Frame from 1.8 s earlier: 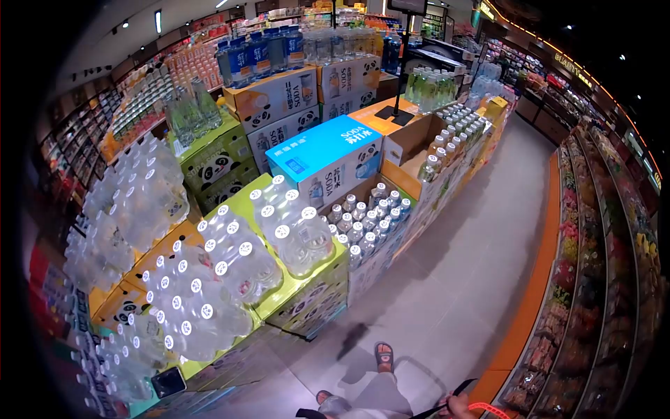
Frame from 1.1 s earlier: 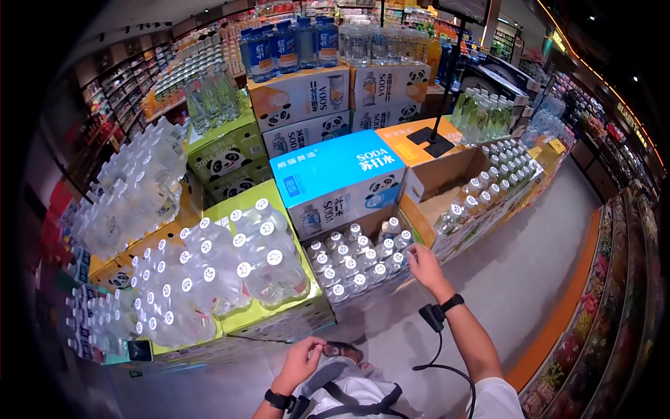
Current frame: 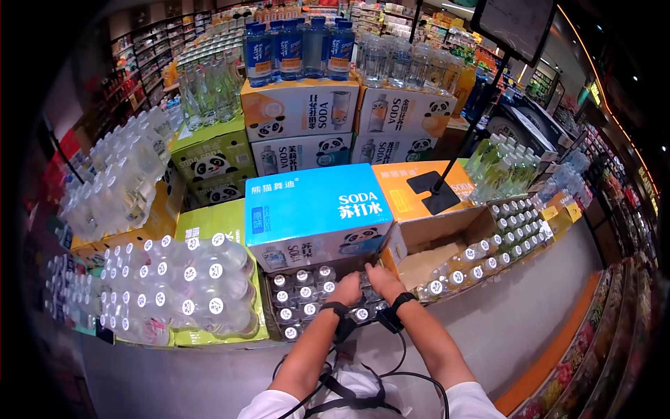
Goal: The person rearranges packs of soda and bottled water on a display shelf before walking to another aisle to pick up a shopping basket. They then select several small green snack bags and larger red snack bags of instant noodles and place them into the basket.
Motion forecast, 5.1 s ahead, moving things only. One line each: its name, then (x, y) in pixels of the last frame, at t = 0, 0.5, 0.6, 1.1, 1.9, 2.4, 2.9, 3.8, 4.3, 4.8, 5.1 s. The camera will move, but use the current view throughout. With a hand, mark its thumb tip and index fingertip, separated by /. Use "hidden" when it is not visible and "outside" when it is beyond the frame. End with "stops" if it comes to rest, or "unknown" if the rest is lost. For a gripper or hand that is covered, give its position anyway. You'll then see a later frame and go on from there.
shrink-wrapped six-pack of clear soda bottles: (226, 285) (226, 285) (226, 285) (226, 285) (227, 284) (219, 297) (220, 291) stops
shrink-wrapped six-pack of clear soda bottles: (189, 284) (189, 284) (189, 284) (189, 284) (189, 284) (189, 284) (183, 273) (174, 297) (181, 299) stops
left hand: (357, 288)/(360, 278) (358, 287)/(362, 273) (360, 286)/(361, 273) (303, 308)/(306, 297) (209, 334)/(195, 312) (172, 344)/(163, 330) (152, 314)/(135, 292) (142, 342)/(128, 327) (114, 331)/(109, 322) (107, 340)/(102, 327) (106, 348)/(99, 332)
right hand: (373, 276)/(369, 268) (371, 274)/(369, 270) (371, 275)/(369, 270) (324, 270)/(333, 267) (231, 328)/(243, 304) (222, 335)/(227, 314) (155, 311)/(162, 294) (143, 336)/(142, 318) (121, 338)/(119, 319) (122, 336)/(117, 325) (123, 332)/(119, 321)

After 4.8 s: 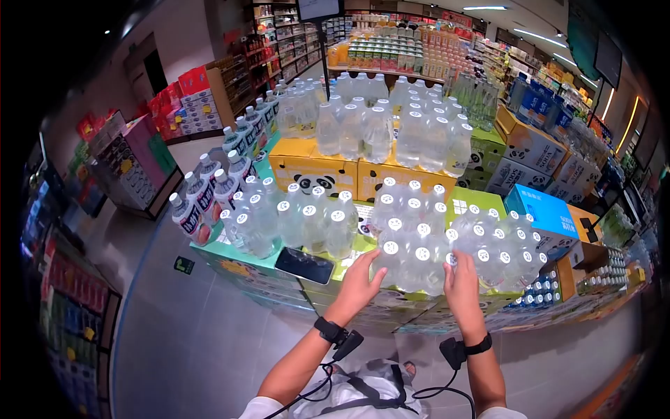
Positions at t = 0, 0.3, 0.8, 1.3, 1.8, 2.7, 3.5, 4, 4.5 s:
shrink-wrapped six-pack of greenish soda bottles: (319, 221) (319, 221) (319, 221) (319, 221) (315, 218) (322, 217) (327, 229) stops
black smartphone: (305, 266) (305, 266) (305, 266) (305, 266) (309, 267) (269, 271) (285, 267) (307, 287) (281, 245)
left hand: (381, 272)/(374, 254) (348, 283)/(341, 262) (386, 272)/(372, 252) (348, 271)/(340, 253) (314, 286)/(310, 251) (263, 282)/(260, 250) (288, 263)/(293, 241) (299, 302)/(304, 265) (279, 245)/(279, 216)
right hand: (449, 266)/(455, 253) (446, 263)/(452, 250) (446, 263)/(451, 250) (428, 253)/(435, 238) (324, 236)/(347, 200) (306, 234)/(348, 216) (321, 254)/(342, 244) (343, 255)/(349, 229) (312, 251)/(348, 238)

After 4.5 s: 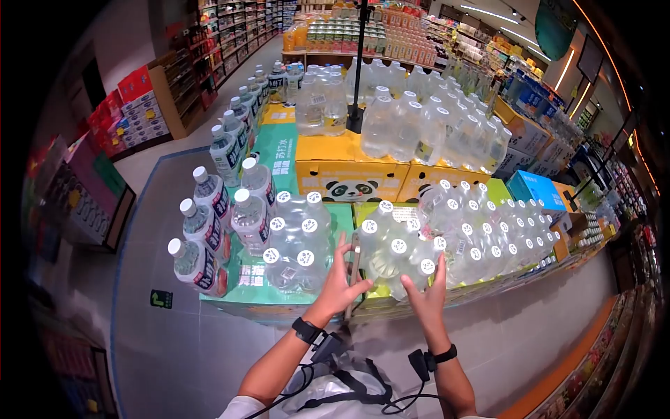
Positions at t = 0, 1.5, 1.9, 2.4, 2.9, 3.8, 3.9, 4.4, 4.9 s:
shrink-wrapped six-pack of clear soda bottles: (297, 243) (299, 246) (313, 243) (314, 241) stops
black smartphone: (353, 275) (271, 317) (277, 309) (273, 302) (247, 305) hidden hidden hidden hidden
left hand: (370, 280)/(351, 243) (287, 322)/(268, 287) (286, 335)/(282, 296) (282, 326)/(277, 287) (261, 326)/(247, 289) unknown
right hand: (405, 276)/(437, 253) (314, 292)/(332, 268) (334, 281)/(348, 263) (336, 280)/(347, 262) (232, 207)/(250, 187) unknown

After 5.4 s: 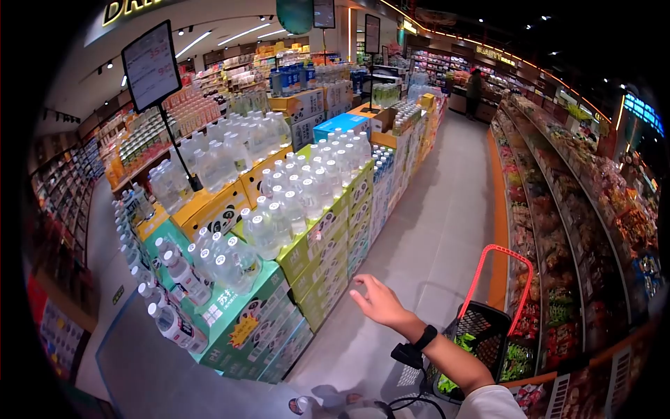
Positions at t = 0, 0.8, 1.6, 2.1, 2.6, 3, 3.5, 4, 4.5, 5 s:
large white-capped bottle with pink and navy label: (187, 278) (187, 278) (185, 275) (189, 281) (193, 294) (191, 301) (190, 302) (190, 306) (188, 301) (186, 297)
left hand: (336, 391)/(336, 391) (303, 392)/(306, 394) outside (273, 413)/(282, 414) outside (177, 374)/(170, 375) (172, 320)/(150, 306) (173, 320)/(151, 308) (171, 320)/(149, 309) (142, 324)/(140, 320)
right hand: (352, 293)/(357, 278) (273, 306)/(276, 294) (161, 266)/(172, 251) (165, 266)/(172, 258) (172, 278)/(173, 272) (171, 288)/(169, 283) (173, 290)/(170, 284) (175, 295)/(168, 289) (174, 292)/(166, 282) (156, 251)/(159, 241)

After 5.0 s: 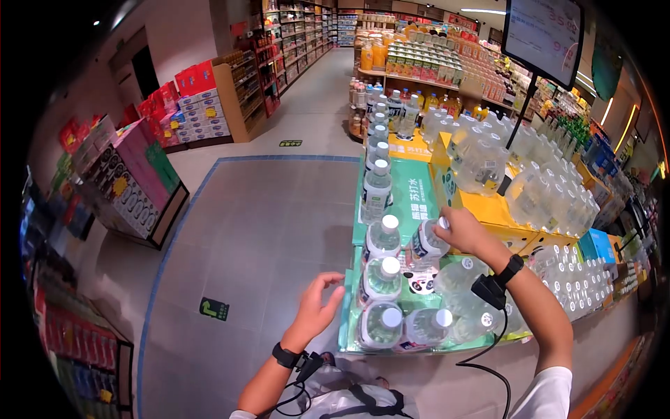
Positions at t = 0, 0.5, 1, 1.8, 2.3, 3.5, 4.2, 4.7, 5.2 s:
large white-capped bottle with pink and navy label: (431, 239) (409, 219) (389, 212) (387, 211) (377, 208) stops
left hand: (341, 289)/(339, 277) (352, 232)/(356, 216) (360, 243)/(354, 211) (366, 244)/(362, 208) (366, 246)/(362, 206) (351, 241)/(348, 216) (403, 374)/(412, 376) (484, 346)/(488, 331) (483, 309)/(476, 299)
right hand: (434, 229)/(443, 218) (405, 205)/(413, 196) (387, 195)/(398, 188) (382, 190)/(395, 186) (366, 188)/(379, 184) (416, 191)/(434, 187) (482, 315)/(507, 291) (481, 324)/(503, 308) (502, 333)/(505, 311)

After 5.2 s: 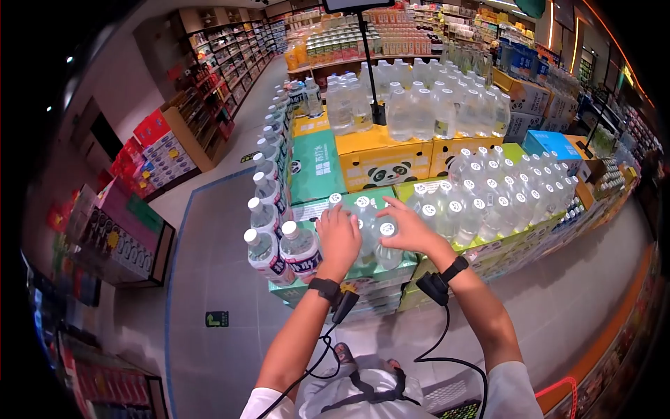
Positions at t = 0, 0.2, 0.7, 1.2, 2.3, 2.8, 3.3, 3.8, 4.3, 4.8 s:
left hand: (355, 221)/(347, 214) (363, 234)/(352, 220) (347, 250)/(349, 229) (344, 251)/(349, 231) unknown

